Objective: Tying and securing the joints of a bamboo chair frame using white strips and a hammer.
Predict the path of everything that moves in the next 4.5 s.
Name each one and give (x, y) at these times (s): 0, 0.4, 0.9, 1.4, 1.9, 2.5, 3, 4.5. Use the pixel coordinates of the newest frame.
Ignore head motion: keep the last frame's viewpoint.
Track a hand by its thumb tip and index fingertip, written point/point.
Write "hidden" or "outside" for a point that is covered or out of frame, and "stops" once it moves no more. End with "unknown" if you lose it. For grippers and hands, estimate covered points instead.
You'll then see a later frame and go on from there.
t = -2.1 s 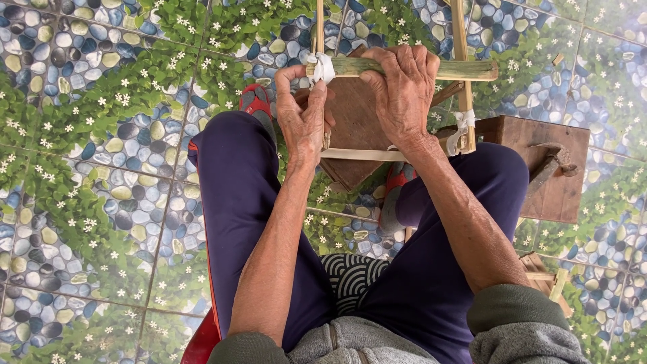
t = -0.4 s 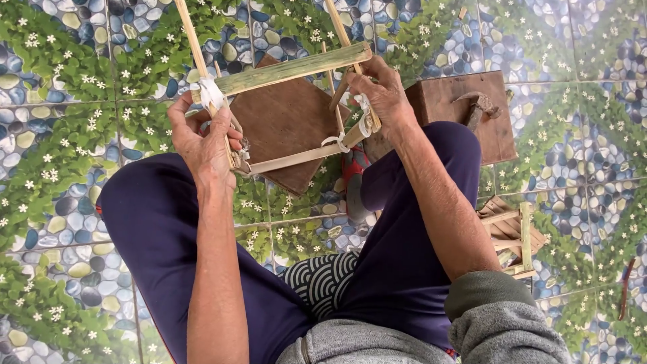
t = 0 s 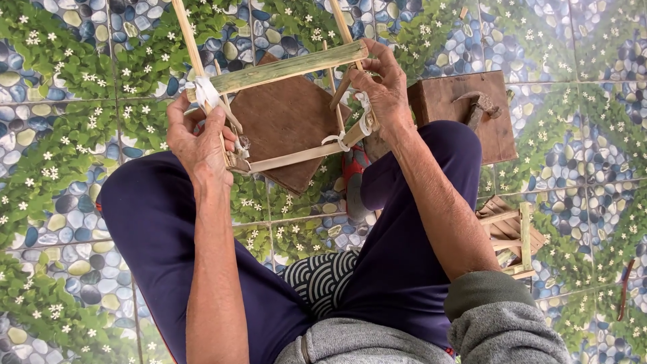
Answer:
left hand: (219, 109)/(198, 94) (217, 109)/(196, 96) (215, 106)/(193, 92) (219, 109)/(194, 93) (213, 113)/(189, 91) (307, 76)/(313, 49) (325, 75)/(339, 50) (333, 68)/(338, 53)
right hand: (351, 73)/(357, 44) (349, 70)/(356, 38) (352, 69)/(357, 37) (349, 69)/(358, 44) (350, 68)/(357, 43) (356, 73)/(362, 45) (356, 69)/(362, 44) (357, 84)/(358, 49)

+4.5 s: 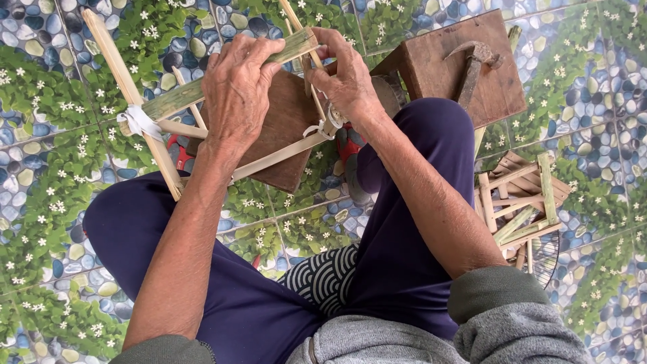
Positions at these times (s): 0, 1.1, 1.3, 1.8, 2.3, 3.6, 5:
bamboo chair frame with white ties: (231, 99) (230, 102) (230, 105) (238, 107) (229, 105) (231, 110) (234, 113)
claw hammer with wooden handle: (469, 77) (469, 77) (475, 77) (515, 73) (384, 83) (357, 99) (360, 103)
left hand: (278, 62)/(278, 44) (276, 60)/(281, 49) (280, 66)/(282, 52) (280, 57)/(278, 62) (279, 64)/(274, 56) (277, 56)/(253, 30) unknown
right hand: (313, 73)/(305, 31) (464, 89)/(483, 75) (454, 105)/(477, 98) (491, 69)/(502, 63) (366, 81)/(371, 66) (325, 97)/(337, 78) (329, 97)/(335, 78)

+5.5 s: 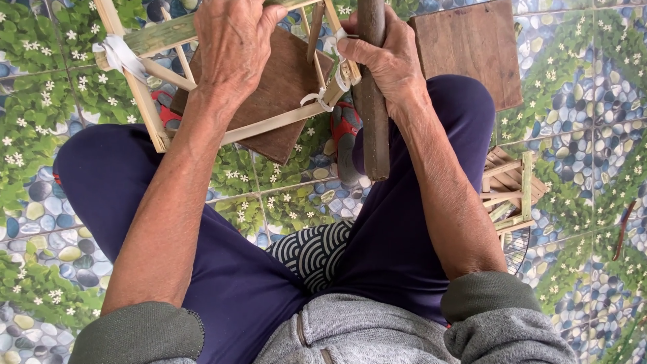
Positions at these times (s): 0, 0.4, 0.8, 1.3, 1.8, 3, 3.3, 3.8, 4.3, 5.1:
claw hammer with wooden handle: (372, 59) (371, 55) (373, 51) (380, 63) (379, 47) (375, 67) (381, 57) (379, 48) (387, 40) (379, 44)
right hand: (338, 48)/(349, 27) (338, 48)/(348, 24) (345, 42)/(348, 27) (351, 63)/(373, 48) (351, 46)/(374, 25) (337, 70)/(365, 58) (363, 55)/(376, 53) (352, 44)/(375, 25) (351, 26)/(381, 12) (361, 41)/(378, 28)

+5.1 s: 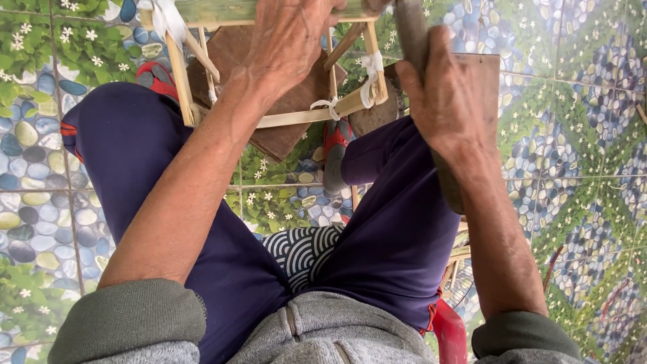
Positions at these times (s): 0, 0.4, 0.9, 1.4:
claw hammer with wooden handle: (423, 69) (443, 65) (427, 71) (422, 71)
right hand: (407, 62)/(424, 56) (425, 46)/(445, 44) (402, 65)/(431, 56) (391, 61)/(412, 48)

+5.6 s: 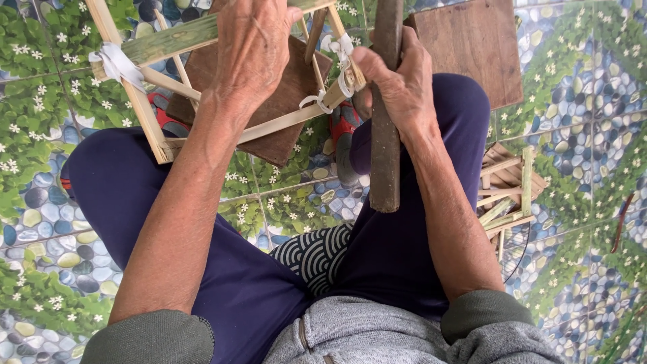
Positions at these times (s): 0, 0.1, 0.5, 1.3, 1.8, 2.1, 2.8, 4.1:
claw hammer with wooden handle: (386, 75) (395, 75) (396, 82) (384, 85) (388, 78) (383, 84) (379, 82) (396, 62)
left hand: (303, 6)/outside (302, 9)/outside (299, 12)/outside (295, 6)/outside (289, 11)/outside stops
right hand: (356, 55)/(374, 49) (376, 45)/(380, 43) (378, 45)/(371, 43) (362, 55)/(362, 55) (348, 66)/(373, 46) (346, 68)/(365, 54) (346, 68)/(362, 55) (367, 51)/(391, 42)

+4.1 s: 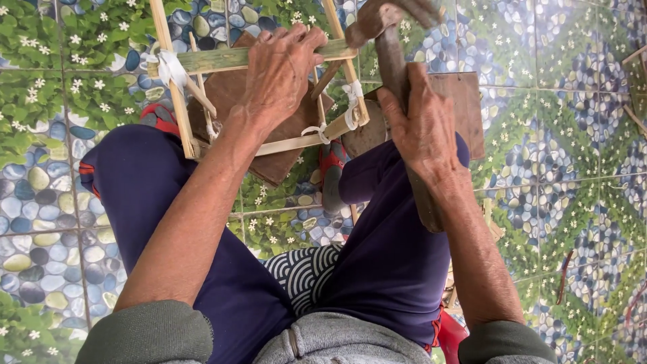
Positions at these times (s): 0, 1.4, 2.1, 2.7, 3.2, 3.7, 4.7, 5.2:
claw hammer with wooden handle: (404, 103) (401, 100) (394, 97) (393, 104) (388, 104) (396, 101) (437, 81) (425, 83)
left hand: (320, 55)/(318, 44) (321, 54)/(315, 43) (318, 52)/(316, 39) (319, 56)/(314, 46) (322, 58)/(318, 45) (323, 58)/(318, 47) (322, 57)/(317, 50) (327, 57)/(316, 58)
right hand: (384, 92)/(401, 89) (379, 89)/(401, 80) (370, 83)/(393, 72) (376, 96)/(391, 76) (356, 107)/(390, 74) (374, 91)/(396, 87) (420, 46)/(447, 18) (407, 62)/(425, 64)

